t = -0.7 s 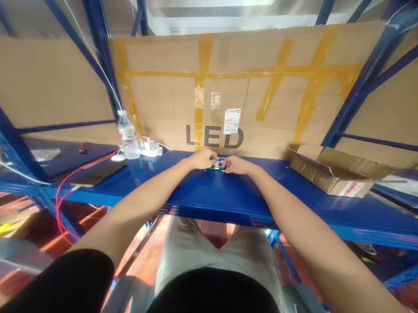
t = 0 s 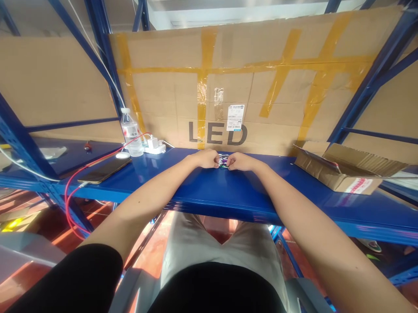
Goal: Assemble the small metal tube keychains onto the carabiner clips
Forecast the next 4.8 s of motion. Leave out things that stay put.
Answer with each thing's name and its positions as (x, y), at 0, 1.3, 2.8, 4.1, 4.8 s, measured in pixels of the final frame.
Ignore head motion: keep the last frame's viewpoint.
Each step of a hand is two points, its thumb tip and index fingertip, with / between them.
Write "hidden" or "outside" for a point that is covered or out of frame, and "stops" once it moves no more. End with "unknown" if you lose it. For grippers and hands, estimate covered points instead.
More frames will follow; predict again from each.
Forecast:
left hand: (218, 168)/(216, 168) (216, 164)/(215, 165) (221, 155)/(219, 159) (221, 160)/(216, 164) (222, 160)/(219, 161)
right hand: (231, 171)/(228, 168) (225, 162)/(230, 167) (223, 157)/(229, 164) (222, 159)/(228, 165) (223, 160)/(228, 165)

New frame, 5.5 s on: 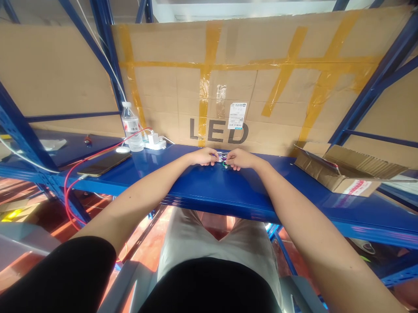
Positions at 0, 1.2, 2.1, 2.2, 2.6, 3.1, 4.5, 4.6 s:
green metal tube keychain: (225, 163) hidden hidden hidden (234, 169) stops
left hand: (219, 163)/(219, 162) (227, 159)/(222, 161) (225, 157)/(225, 159) (225, 157)/(224, 159) (225, 159)/(224, 158) (224, 164)/(223, 164) (226, 149)/(223, 155) (224, 149)/(222, 152)
right hand: (226, 164)/(228, 165) (223, 154)/(227, 152) (227, 157)/(227, 158) (226, 158)/(227, 160) (232, 168)/(235, 168) (234, 167)/(234, 166) (233, 157)/(231, 155) (237, 162)/(234, 160)

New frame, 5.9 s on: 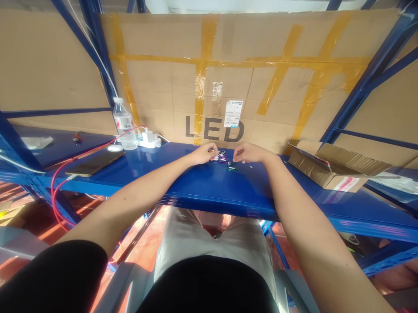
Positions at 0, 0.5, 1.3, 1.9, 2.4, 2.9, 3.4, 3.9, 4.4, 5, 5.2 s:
green metal tube keychain: hidden hidden hidden (201, 159) (195, 163) stops
left hand: (218, 153)/(216, 153) (206, 161)/(212, 165) (209, 157)/(208, 157) (207, 156)/(209, 151) (199, 159)/(197, 158) (207, 159)/(213, 161) (207, 159)/(211, 161) (210, 162)/(212, 162) (208, 161)/(206, 164) (208, 161)/(210, 163) (205, 156)/(209, 159)
right hand: (234, 162)/(235, 162) (230, 155)/(232, 158) (229, 155)/(231, 157) (228, 158)/(229, 160) (227, 158)/(227, 161) (221, 162)/(211, 161) (221, 162)/(214, 163) (221, 166)/(216, 165) (219, 163)/(218, 165) (219, 164)/(212, 165) (224, 155)/(218, 157)

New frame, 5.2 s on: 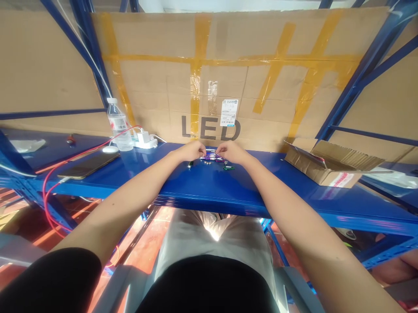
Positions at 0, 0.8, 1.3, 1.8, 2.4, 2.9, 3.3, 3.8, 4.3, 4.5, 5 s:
left hand: (202, 155)/(205, 158) (203, 159)/(204, 159) (204, 160)/(206, 160) (206, 147)/(210, 145) (212, 141)/(205, 140) (213, 145)/(212, 142) (211, 145)/(213, 142) (210, 143)/(211, 148) (210, 146)/(204, 152) (215, 151)/(210, 151) (209, 155)/(204, 159)
right hand: (220, 154)/(215, 156) (220, 160)/(216, 161) (219, 160)/(216, 162) (217, 154)/(217, 153) (215, 145)/(216, 145) (213, 146)/(219, 147) (217, 147)/(220, 151) (217, 148)/(221, 153) (219, 148)/(219, 156) (219, 148)/(219, 154) (215, 154)/(216, 161)

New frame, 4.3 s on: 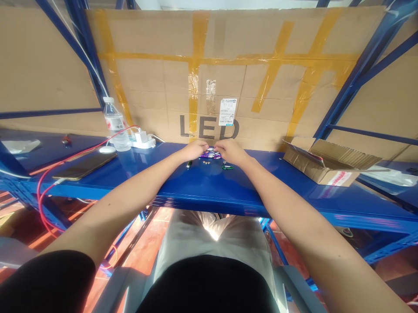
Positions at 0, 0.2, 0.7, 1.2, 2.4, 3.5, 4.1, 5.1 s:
left hand: (209, 145)/(203, 151) (214, 151)/(208, 151) (208, 154)/(203, 159) (207, 154)/(207, 157) (196, 159)/(202, 161) (206, 148)/(211, 148) (211, 146)/(211, 150) (211, 146)/(210, 151)
right hand: (217, 148)/(218, 155) (218, 148)/(217, 154) (213, 154)/(215, 160) (216, 152)/(218, 158) (217, 153)/(218, 158) (216, 152)/(217, 156) (214, 146)/(217, 143) (217, 150)/(216, 150)

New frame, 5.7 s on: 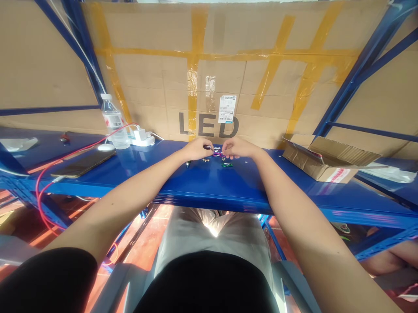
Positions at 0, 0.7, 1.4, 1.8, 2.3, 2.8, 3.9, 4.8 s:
black metal tube keychain: (224, 156) (225, 165) stops
black metal tube keychain: (207, 147) (207, 145) (214, 149) (216, 153) (199, 143) (185, 160) (182, 163) (182, 163)
left hand: (211, 153)/(213, 153) (210, 150)/(210, 147) (220, 155)/(219, 155) (222, 158)/(221, 156) (204, 148)/(206, 147) (189, 158)/(185, 157) (201, 151)/(205, 151) (204, 146)/(204, 145)
right hand: (224, 156)/(223, 154) (223, 164)/(226, 164) (227, 157)/(230, 158) (227, 157)/(231, 158) (224, 157)/(228, 158) (225, 157)/(229, 158) (222, 155)/(221, 157) (221, 152)/(220, 152)

